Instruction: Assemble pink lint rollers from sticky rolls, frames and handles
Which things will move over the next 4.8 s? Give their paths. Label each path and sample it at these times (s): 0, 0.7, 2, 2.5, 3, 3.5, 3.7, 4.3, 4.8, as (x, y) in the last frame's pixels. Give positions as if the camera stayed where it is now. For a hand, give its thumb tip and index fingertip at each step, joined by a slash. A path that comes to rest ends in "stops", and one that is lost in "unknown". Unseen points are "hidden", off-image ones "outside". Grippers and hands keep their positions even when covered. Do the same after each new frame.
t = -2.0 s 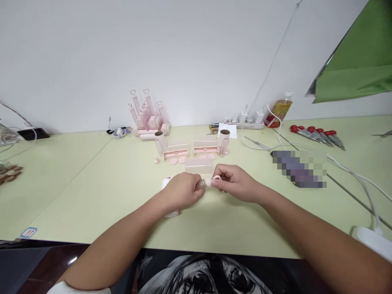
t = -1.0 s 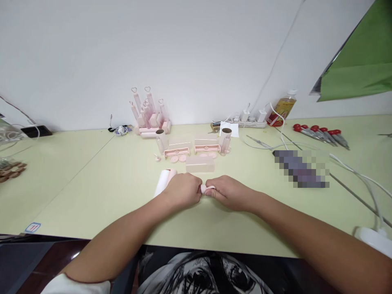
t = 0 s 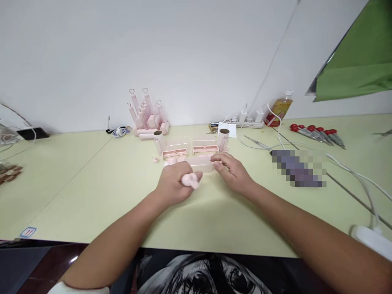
pink lint roller with heart-tipped handle: (183, 173) (176, 162) (192, 162) (160, 145) (141, 135) (148, 140) (149, 139) hidden hidden
left hand: (198, 175)/(189, 184) (140, 142)/(159, 154) (193, 156)/(189, 163) unknown
right hand: (212, 165)/(210, 165) (212, 167)/(219, 167) (202, 176)/(195, 169) (200, 180)/(195, 169) (198, 185)/(193, 177) (198, 186)/(194, 183) stops

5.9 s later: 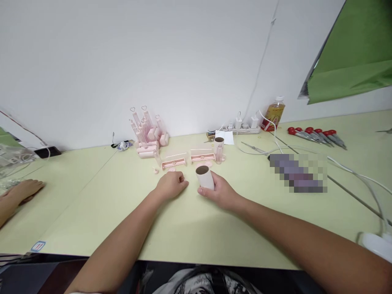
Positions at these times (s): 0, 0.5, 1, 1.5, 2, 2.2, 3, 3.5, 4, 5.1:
white sticky roll: (206, 179) (204, 180) (204, 180) (203, 187) (202, 193) (201, 194) (201, 194) (203, 187) stops
round pink end cap: hidden (183, 186) (187, 188) (181, 174) (186, 182) (187, 185) (191, 185) (194, 174) (198, 176) (200, 170)
left hand: (186, 181)/(182, 184) (189, 188)/(183, 188) (192, 194)/(189, 188) (188, 178)/(181, 177) (188, 179)/(190, 179) (189, 172)/(195, 183) (192, 177)/(206, 179) (179, 171)/(181, 159) (191, 183)/(194, 178) (177, 176)/(177, 176)
right hand: (198, 189)/(202, 183) (197, 191)/(199, 184) (197, 191)/(200, 185) (196, 194)/(195, 183) (197, 204)/(195, 194) (197, 206)/(193, 195) (197, 203)/(191, 193) (197, 191)/(197, 185) (198, 189)/(199, 184) (199, 183)/(199, 166)

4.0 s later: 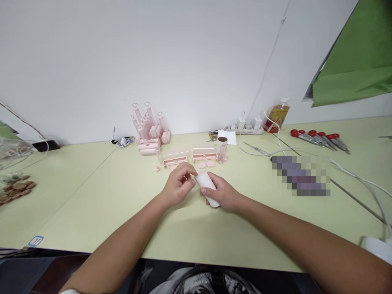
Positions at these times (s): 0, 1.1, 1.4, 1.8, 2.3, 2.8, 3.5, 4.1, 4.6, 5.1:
white sticky roll: (208, 189) (208, 186) (209, 183) (210, 185) (201, 173) (199, 174) (197, 176) (198, 186) (201, 180) (202, 179)
round pink end cap: (201, 175) (202, 169) (204, 167) hidden hidden hidden hidden hidden hidden hidden
round pink end cap: (173, 168) (174, 169) (178, 174) (184, 185) (183, 174) (181, 173) (182, 176) (186, 176) (190, 168) (191, 168)
left hand: (193, 182)/(197, 177) (178, 175)/(178, 175) (185, 179)/(183, 173) (186, 185)/(182, 187) (184, 175)/(179, 175) (177, 158)/(183, 172) (178, 161)/(185, 171) (180, 164)/(192, 174) (172, 163)/(174, 154) (183, 167)/(192, 164)
right hand: (200, 188)/(201, 183) (202, 183)/(202, 165) (203, 180)/(203, 164) (208, 172)/(212, 170) (211, 169)/(221, 176) (209, 171)/(219, 179) (205, 177)/(215, 180) (197, 201)/(193, 185) (199, 192)/(197, 178) (199, 191)/(198, 177)

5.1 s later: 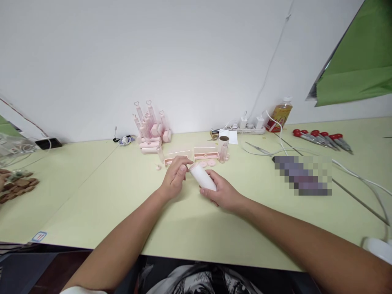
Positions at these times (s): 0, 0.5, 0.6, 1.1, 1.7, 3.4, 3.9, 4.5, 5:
white sticky roll: (203, 178) (203, 179) (203, 178) (202, 178) (202, 179) (205, 183) (208, 183) (207, 184) (207, 188)
pink roller frame: (177, 159) (178, 159) (179, 161) (183, 164) (181, 171) (197, 185) (200, 187) (204, 194) (203, 198)
left hand: (185, 166)/(193, 163) (181, 167)/(179, 158) (180, 168)/(179, 161) (187, 166)/(186, 166) (188, 166)/(183, 167) (199, 166)/(201, 173) (199, 170)/(197, 167) (201, 176)/(204, 174) (201, 178)/(197, 188)
right hand: (201, 190)/(199, 176) (200, 190)/(199, 176) (200, 190)/(199, 176) (200, 188)/(201, 180) (201, 191)/(201, 180) (205, 184)/(207, 167) (206, 193)/(204, 164) (204, 190)/(197, 170) (204, 195)/(192, 175)

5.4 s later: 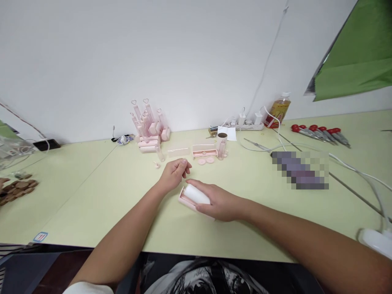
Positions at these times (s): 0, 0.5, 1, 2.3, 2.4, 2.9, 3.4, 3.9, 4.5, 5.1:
white sticky roll: (197, 195) (204, 182) (203, 185) (208, 174) (208, 173) (203, 179) stops
pink roller frame: (191, 203) (200, 193) (200, 194) (205, 184) (206, 183) (208, 188) (208, 188) (208, 188) hidden hidden
clear pink handle tube: (160, 154) (160, 154) (160, 154) (164, 150) (172, 152) (205, 179) (204, 182) (206, 175) (201, 182) (200, 184)
pink heart-shaped handle cap: (157, 166) (157, 166) (157, 166) hidden hidden (196, 184) (181, 180) (186, 175) (191, 180) hidden
left hand: (187, 158)/(189, 170) (194, 174)/(203, 172) (192, 171)/(202, 177) (172, 157)/(168, 161) (178, 159)/(174, 164) (205, 193)/(199, 193) (188, 155)/(187, 170) (189, 158)/(188, 168) (196, 164)/(195, 171) (194, 168)/(197, 175)
right hand: (200, 208)/(187, 181) (202, 193)/(197, 166) (201, 194)/(194, 168) (210, 177)/(209, 165) (210, 178)/(210, 165) (207, 181)/(204, 175) (210, 183)/(215, 181) (212, 180)/(218, 179) (205, 189)/(200, 183) (204, 194)/(203, 189)

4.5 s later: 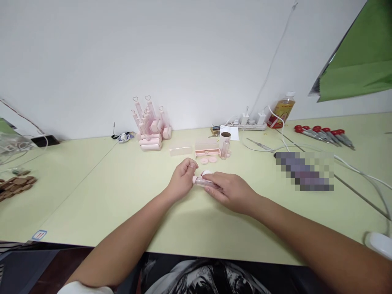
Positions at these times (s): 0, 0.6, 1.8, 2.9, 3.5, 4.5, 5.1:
white sticky roll: (208, 174) (208, 174) (212, 178) (226, 164) (221, 166) (221, 166) (213, 171)
pink roller frame: hidden hidden (205, 185) (219, 167) (214, 172) (213, 170) (213, 179)
clear pink handle tube: (204, 181) (202, 183) (182, 144) (205, 173) (203, 174) (199, 173) (195, 192)
pink heart-shaped handle cap: (194, 179) hidden hidden hidden hidden hidden (180, 206)
left hand: (198, 163)/(196, 170) (197, 167)/(199, 174) (180, 151)/(188, 153) (208, 180)/(203, 178) (206, 179)/(203, 178) (201, 177)/(197, 175) (174, 149)/(172, 145)
right hand: (207, 188)/(202, 182) (206, 193)/(205, 188) (210, 191)/(207, 170) (220, 166)/(215, 156) (215, 171)/(212, 159) (214, 166)/(214, 159) (216, 185)/(204, 165)

